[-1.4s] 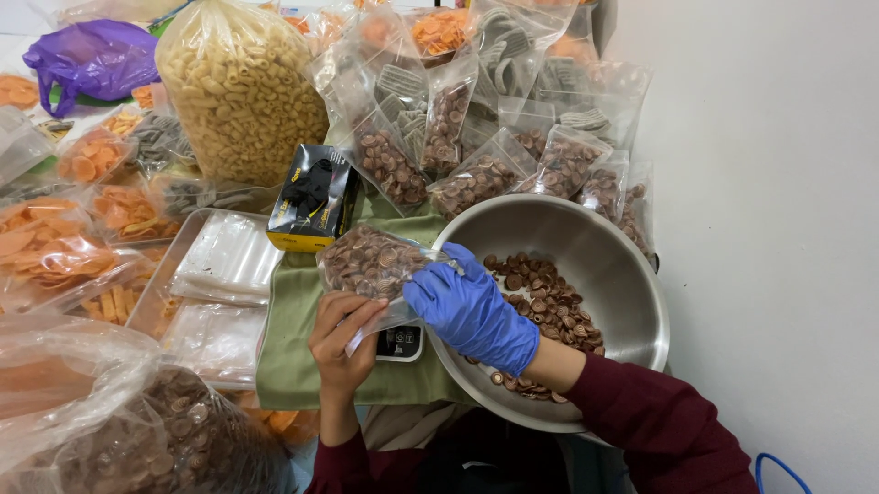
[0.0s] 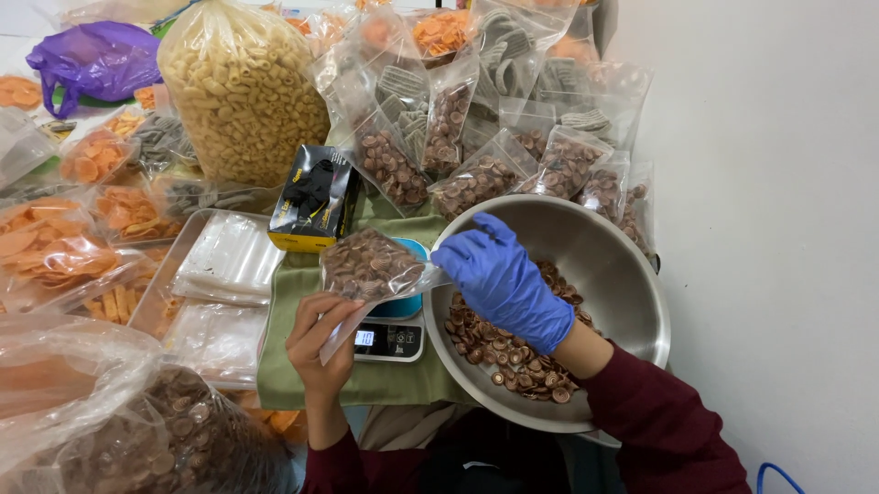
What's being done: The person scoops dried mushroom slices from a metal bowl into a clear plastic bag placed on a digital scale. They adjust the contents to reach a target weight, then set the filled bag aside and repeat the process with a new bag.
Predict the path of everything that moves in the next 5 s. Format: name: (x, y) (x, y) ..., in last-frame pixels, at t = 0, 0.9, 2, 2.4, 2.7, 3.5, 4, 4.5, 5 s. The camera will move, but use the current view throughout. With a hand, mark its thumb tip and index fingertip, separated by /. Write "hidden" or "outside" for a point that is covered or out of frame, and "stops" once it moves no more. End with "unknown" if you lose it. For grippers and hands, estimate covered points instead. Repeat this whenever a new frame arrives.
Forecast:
left hand: (358, 306)/(360, 303) (358, 306)/(359, 303) (369, 303)/(366, 301) (371, 302)/(368, 301) (371, 306)/(367, 303) (373, 305)/(375, 304) (375, 309)/(378, 306) (381, 307)/(381, 306) (387, 307)/(387, 304)
right hand: (444, 261)/(448, 259) (445, 267)/(441, 266) (432, 270)/(437, 269) (427, 272)/(430, 272) (431, 273)/(441, 277) (425, 277)/(434, 277) (419, 284)/(434, 285) (415, 290)/(424, 285) (409, 294)/(413, 286)

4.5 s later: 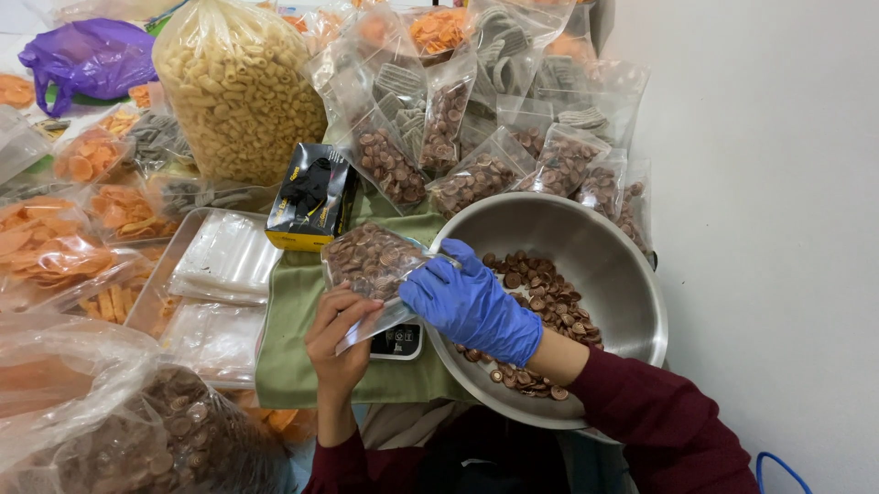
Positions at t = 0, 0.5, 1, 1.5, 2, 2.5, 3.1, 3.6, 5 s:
left hand: (380, 305)/(380, 304) (386, 306)/(386, 302) (388, 307)/(385, 305) (391, 312)/(388, 307) (397, 317)/(391, 311) (392, 314)/(387, 312) (377, 317)/(376, 319) (358, 326)/(356, 329) (358, 332)/(357, 339)
right hand: (414, 288)/(423, 284) (408, 292)/(412, 284) (410, 289)/(420, 289) (405, 301)/(408, 299) (405, 302)/(412, 304) (400, 304)/(405, 303) (403, 302)/(404, 300) (415, 295)/(414, 296) (406, 292)/(404, 302)

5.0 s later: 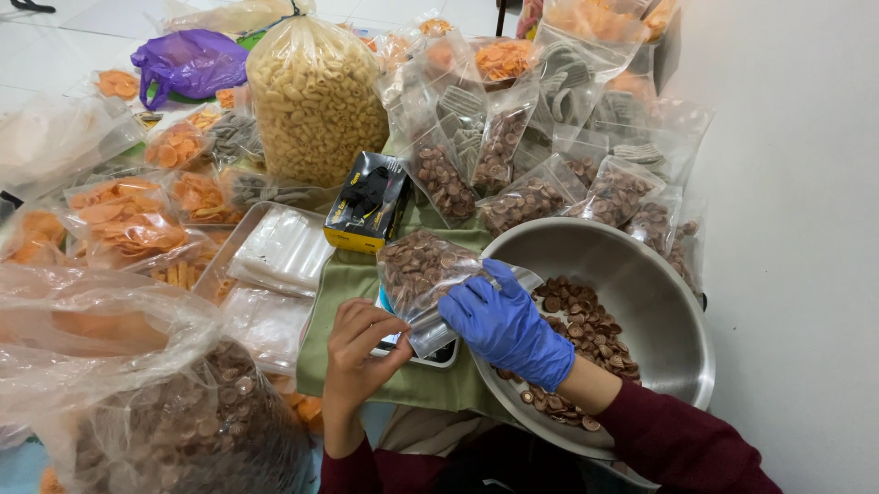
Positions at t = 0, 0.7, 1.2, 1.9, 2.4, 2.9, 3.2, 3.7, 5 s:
clear bag filled with mushroom slices: (431, 279) (433, 277) (433, 277) (434, 277) (434, 277) (441, 286) (445, 308) (367, 263) (526, 153)
left hand: (407, 326)/(406, 333) (408, 325)/(410, 329) (415, 323)/(416, 324) (416, 324)/(417, 325) (429, 321)/(427, 319) (426, 324)/(418, 300) (434, 320)/(424, 280) (345, 267)/(354, 262) (366, 282)/(342, 257)
right hand: (458, 295)/(454, 304) (459, 296)/(453, 301) (458, 296)/(454, 303) (457, 297)/(455, 303) (455, 295)/(453, 304) (446, 307)/(451, 302) (449, 321)/(450, 314) (443, 305)/(458, 251) (532, 166)/(545, 151)

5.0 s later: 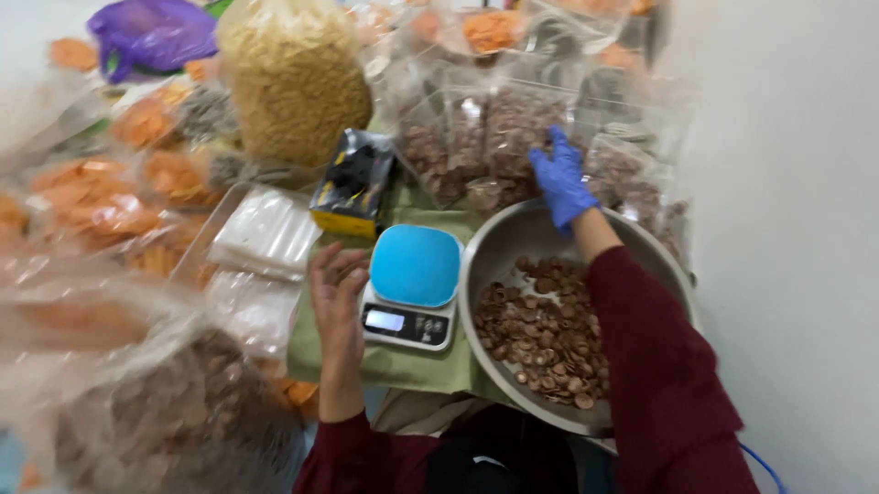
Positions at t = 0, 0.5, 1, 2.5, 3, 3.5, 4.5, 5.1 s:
empty clear zip bag: hidden hidden hidden hidden hidden (257, 269) (450, 268) (437, 294)
left hand: (362, 269)/(336, 242) (251, 317)/(231, 305) (269, 260)/(254, 242) (287, 238)/(288, 228) (272, 250)/(263, 246) (265, 235)/(263, 234) (451, 312)/(454, 307) (494, 291)/(463, 309)
right hand: (532, 148)/(546, 132) (515, 227)/(516, 196) (510, 251)/(500, 226) (508, 257)/(497, 233) (504, 260)/(495, 236) (500, 257)/(493, 238) (496, 262)/(489, 270) (490, 279)/(475, 262)

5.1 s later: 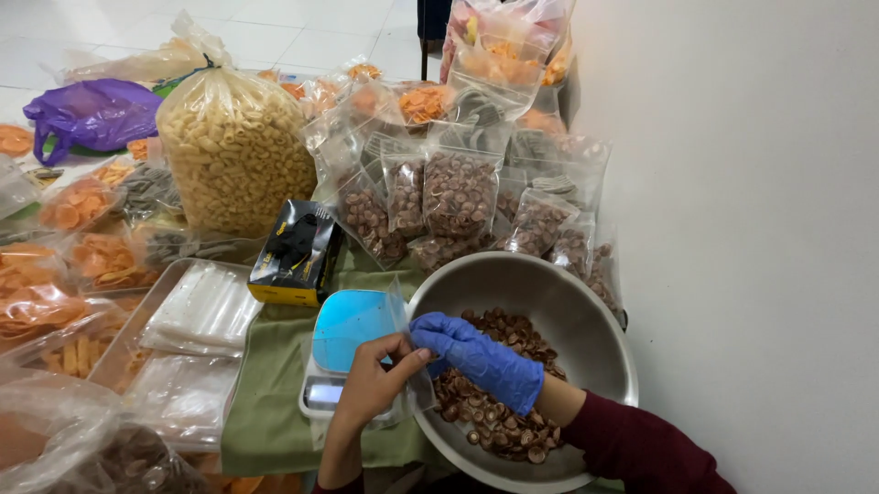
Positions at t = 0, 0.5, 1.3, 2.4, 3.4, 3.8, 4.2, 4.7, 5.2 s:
empty clear zip bag: (374, 360) (371, 351) (371, 351) (406, 329) (451, 289) (478, 341) (468, 348) (460, 356) (461, 361)
left hand: (427, 350)/(399, 372) (423, 357)/(407, 377) (416, 362)/(408, 380) (437, 370)/(439, 364) (474, 377)/(479, 330) (538, 436)/(562, 403) (544, 446)/(565, 408) (549, 452)/(565, 413) (549, 450)/(570, 417)
right hand: (424, 338)/(411, 322) (413, 339)/(410, 345) (406, 344)/(400, 352) (454, 339)/(439, 327) (446, 301)/(451, 259) (402, 301)/(389, 271) (403, 335)/(414, 271) (383, 325)/(381, 311) (388, 351)/(377, 300)

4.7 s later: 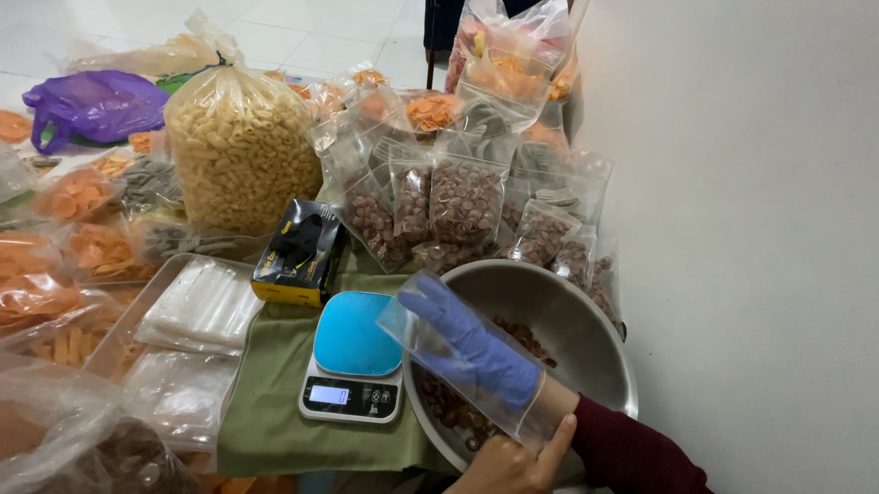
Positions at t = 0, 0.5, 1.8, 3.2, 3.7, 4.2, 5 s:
empty clear zip bag: (470, 360) (472, 365) (478, 328) (377, 337) (378, 350) (385, 350) (394, 348)
loose pile of dried mushroom slices: (470, 401) (470, 401) (470, 401) (500, 403) (501, 410) (525, 360) (505, 395)
left hand: (553, 458)/(571, 420) (553, 457)/(575, 424) (507, 401)/(586, 375) (397, 381)/(396, 280) (410, 386)/(399, 292) (414, 386)/(405, 292) (420, 384)/(411, 293)
right hand: (398, 326)/(397, 311) (402, 351)/(395, 299) (420, 314)/(416, 297) (466, 350)/(473, 316) (446, 436)/(437, 421) (528, 397)/(525, 381) (440, 384)/(455, 335)

